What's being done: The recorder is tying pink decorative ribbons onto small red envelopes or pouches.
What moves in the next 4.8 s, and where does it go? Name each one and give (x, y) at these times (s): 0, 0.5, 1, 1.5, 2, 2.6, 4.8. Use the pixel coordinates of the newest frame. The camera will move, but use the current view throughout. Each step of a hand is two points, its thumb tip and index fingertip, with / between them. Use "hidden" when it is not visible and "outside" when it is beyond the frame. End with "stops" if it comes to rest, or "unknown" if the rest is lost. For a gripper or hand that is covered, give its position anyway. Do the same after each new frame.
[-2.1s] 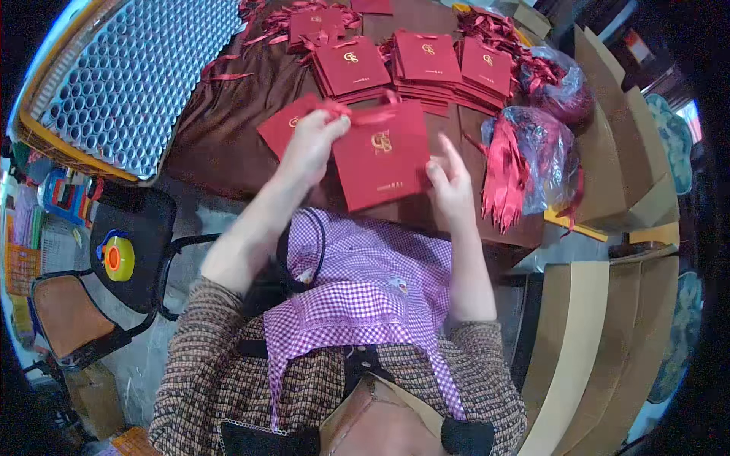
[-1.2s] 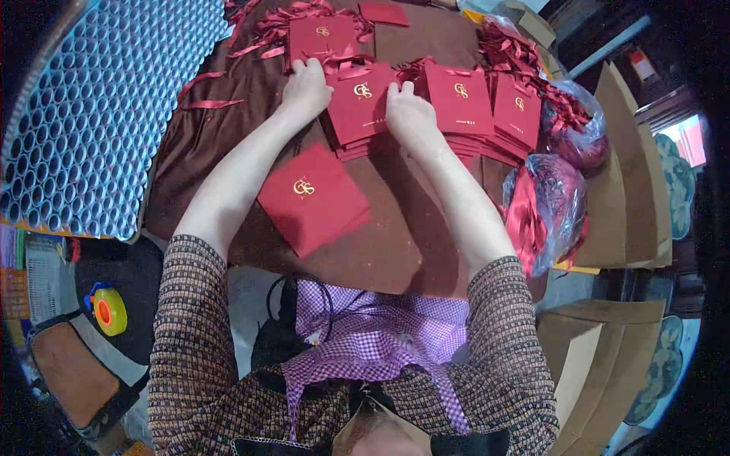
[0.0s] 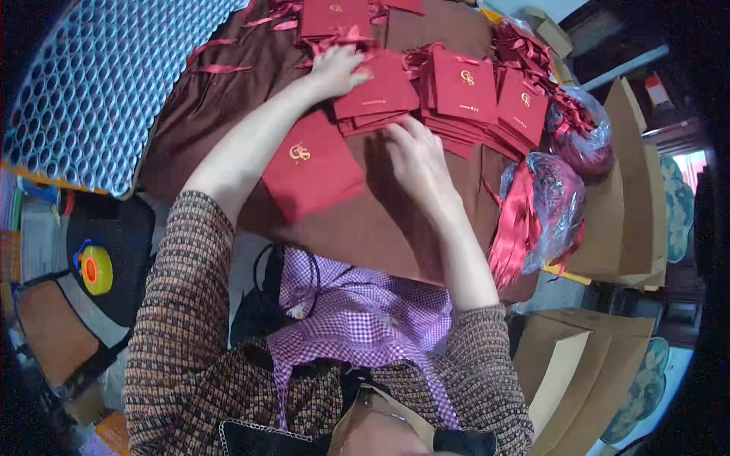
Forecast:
red paper gift bag with gold logo: (310, 164) (310, 173) (350, 197) (417, 260) (406, 256) (401, 257) (388, 274)
pink satin ribbon: hidden hidden hidden hidden hidden (484, 213) (460, 219)
left hand: (366, 79)/(361, 59) (304, 133)/(288, 124) (303, 122)/(290, 117) (378, 202)/(374, 199) (382, 211)/(383, 204) (380, 217)/(383, 198) (379, 225)/(388, 214)
right hand: (397, 145)/(394, 126) (498, 247)/(501, 238) (504, 274)/(509, 265) (481, 266)/(482, 259) (498, 256)/(501, 253) (456, 213)/(459, 207) (395, 226)/(404, 223)

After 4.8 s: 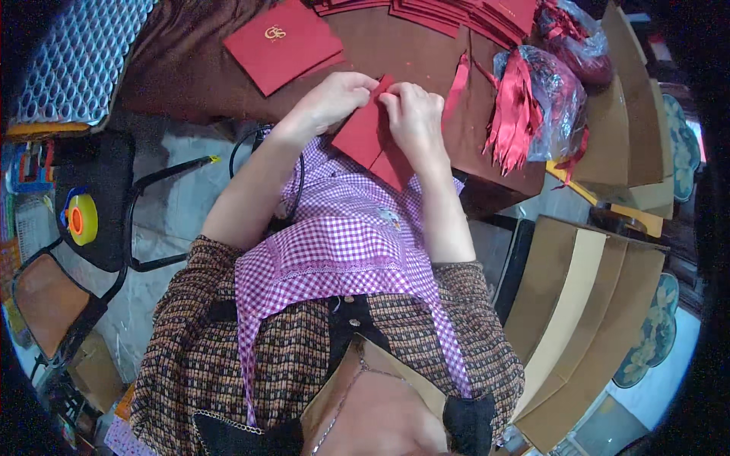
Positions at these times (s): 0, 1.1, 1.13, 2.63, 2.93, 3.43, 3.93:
red paper gift bag with gold logo: (380, 135) (374, 151) (376, 154) (376, 143) (376, 149) (399, 119) (398, 119)
pink satin ribbon: (456, 88) (420, 114) (419, 117) (369, 100) (388, 111) (415, 96) (409, 95)
left hand: (368, 99)/(377, 91) (369, 96)/(371, 97) (368, 91)/(369, 95) (350, 124)/(349, 117) (344, 125)/(359, 106) (358, 115)/(364, 95) (360, 116)/(368, 97)
right hand: (386, 96)/(395, 94) (399, 110)/(396, 102) (401, 113)/(399, 105) (379, 142)/(382, 136) (387, 116)/(391, 112) (388, 119)/(392, 116) (380, 113)/(387, 113)

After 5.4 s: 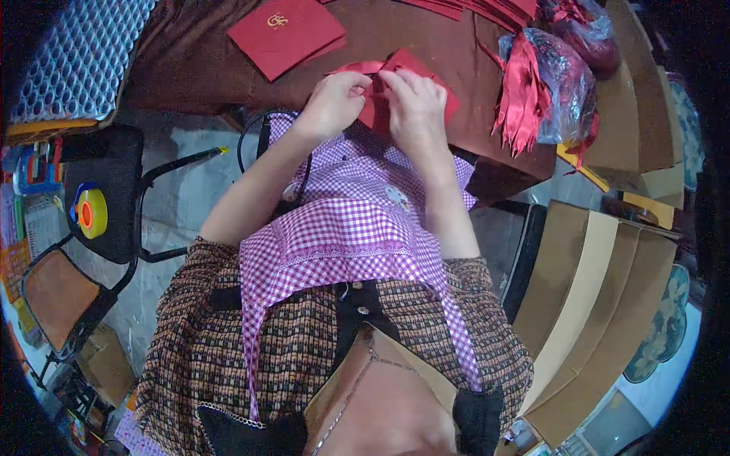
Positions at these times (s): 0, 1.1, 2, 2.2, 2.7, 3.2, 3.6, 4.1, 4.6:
red paper gift bag with gold logo: (405, 100) (394, 144) (391, 150) (394, 151) (406, 127) (397, 139) (397, 148) (394, 138) (391, 109)
pink satin ribbon: (370, 68) (397, 134) (386, 99) (384, 99) (405, 84) (405, 104) (405, 106) (399, 95) (386, 58)
left hand: (360, 96)/(368, 83) (370, 122)/(372, 119) (368, 134)/(366, 129) (371, 130)/(369, 124) (342, 100)/(345, 91) (366, 114)/(381, 116) (363, 124)/(379, 123) (361, 110)/(378, 108) (372, 92)/(371, 64)
right hand: (390, 95)/(385, 79) (399, 120)/(395, 102) (395, 135)/(393, 123) (407, 135)/(398, 127) (426, 105)/(421, 99) (430, 90)/(427, 94) (458, 79)/(453, 84) (422, 104)/(430, 84) (398, 161)/(403, 117)

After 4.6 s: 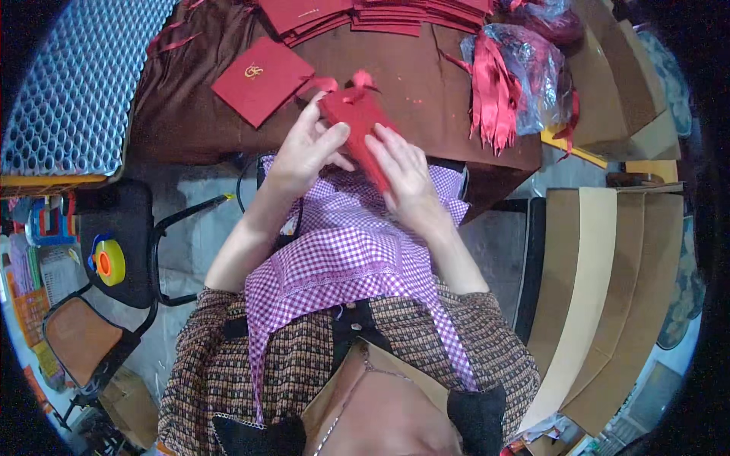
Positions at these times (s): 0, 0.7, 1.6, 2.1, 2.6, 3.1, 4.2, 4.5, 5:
red paper gift bag with gold logo: (363, 135) (360, 123) (363, 133) (362, 135) (359, 137) (364, 142) (373, 169) (378, 165) (382, 156)
pink satin ribbon: (348, 89) (316, 86) (302, 107) (305, 106) (304, 107) (309, 109) (337, 117) stops
pink satin ribbon: hidden hidden (437, 81) (436, 80) (431, 76) (425, 88) (370, 133) (374, 126) (404, 114)
left hand: (340, 123)/(338, 96) (331, 112)/(330, 104) (343, 115)/(343, 102) (346, 115)/(348, 101) (348, 115)/(347, 100) (351, 119)/(351, 103) (315, 111)/(322, 111) (317, 117)/(313, 107) (346, 148)/(339, 141)
right hand: (379, 182)/(374, 139) (468, 126)/(463, 113) (379, 104)/(376, 95) (367, 104)/(367, 100) (364, 106)/(365, 104) (363, 104)/(365, 101) (381, 122)/(377, 121) (384, 119)/(381, 115) (425, 88)/(443, 96)

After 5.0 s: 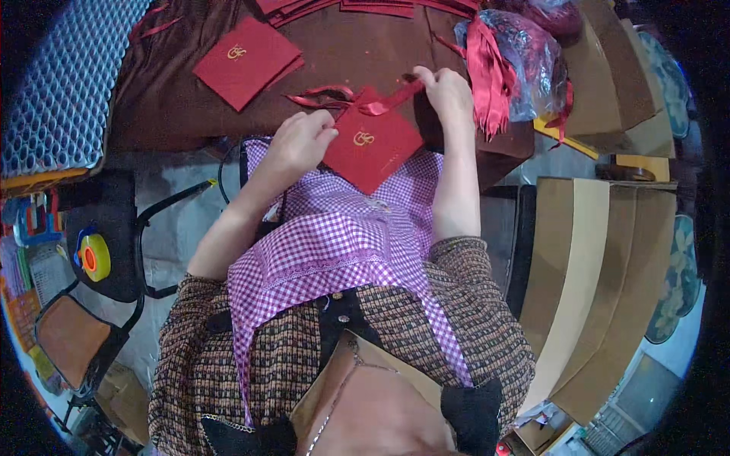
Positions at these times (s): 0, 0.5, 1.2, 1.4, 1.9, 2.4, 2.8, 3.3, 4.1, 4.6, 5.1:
red paper gift bag with gold logo: (371, 140) (382, 101) (378, 96) (379, 96) (378, 97) (378, 96) (376, 97) (379, 95) (382, 95) (383, 109) (383, 119)
pink satin ribbon: (323, 97) (332, 71) (319, 72) (318, 73) (317, 74) (317, 71) (314, 71) (318, 69) (322, 67) (323, 70) (333, 71)
pink satin ribbon: (394, 98) (394, 68) (361, 82) (361, 82) (359, 81) (357, 80) (355, 81) (359, 80) (362, 78) (338, 100) (360, 119)
left hand: (333, 132)/(326, 125) (341, 97)/(344, 89) (342, 111)/(350, 93) (343, 112)/(351, 93) (343, 111)/(350, 93) (339, 108)/(346, 93) (339, 105)/(345, 93) (339, 105)/(341, 92) (343, 102)/(346, 93) (339, 105)/(344, 96) (349, 112)/(356, 103)
right hand: (417, 72)/(435, 81) (440, 61)/(439, 52) (370, 105)/(371, 101) (368, 106)/(371, 102) (362, 107)/(370, 104) (353, 105)/(360, 103) (357, 105)/(363, 104) (354, 104)/(361, 102) (349, 103)/(354, 100) (361, 94)/(351, 85) (373, 94)/(371, 90)

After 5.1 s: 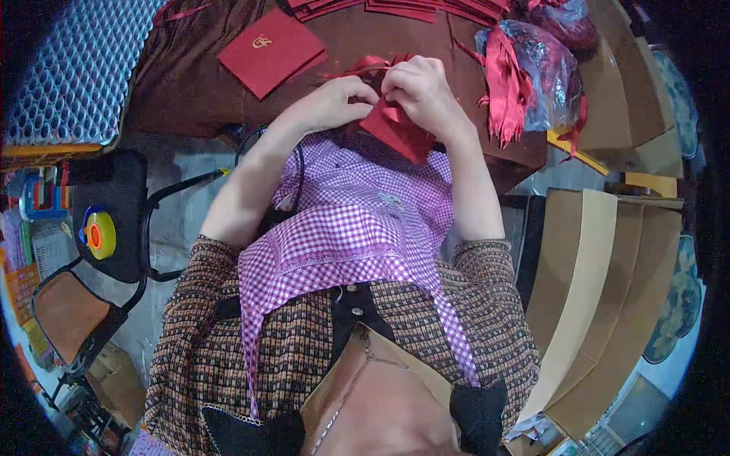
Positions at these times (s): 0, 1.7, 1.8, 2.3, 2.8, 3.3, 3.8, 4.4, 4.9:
red paper gift bag with gold logo: (405, 117) (364, 91) (362, 88) (396, 78) (427, 58) (427, 58) (427, 58) (395, 72) (380, 38)
pink satin ribbon: (365, 65) (290, 24) (287, 23) (316, 25) hidden hidden hidden hidden hidden
pink satin ribbon: (390, 111) (365, 29) (361, 27) (394, 23) hidden hidden hidden hidden hidden
left hand: (370, 110)/(377, 101) (327, 82)/(337, 73) (325, 80)/(335, 70) (314, 66)/(286, 30) unknown
right hand: (394, 93)/(393, 90) (425, 92)/(428, 70) (420, 97)/(424, 74) (433, 106)/(442, 83) (508, 90)/(519, 61) unknown

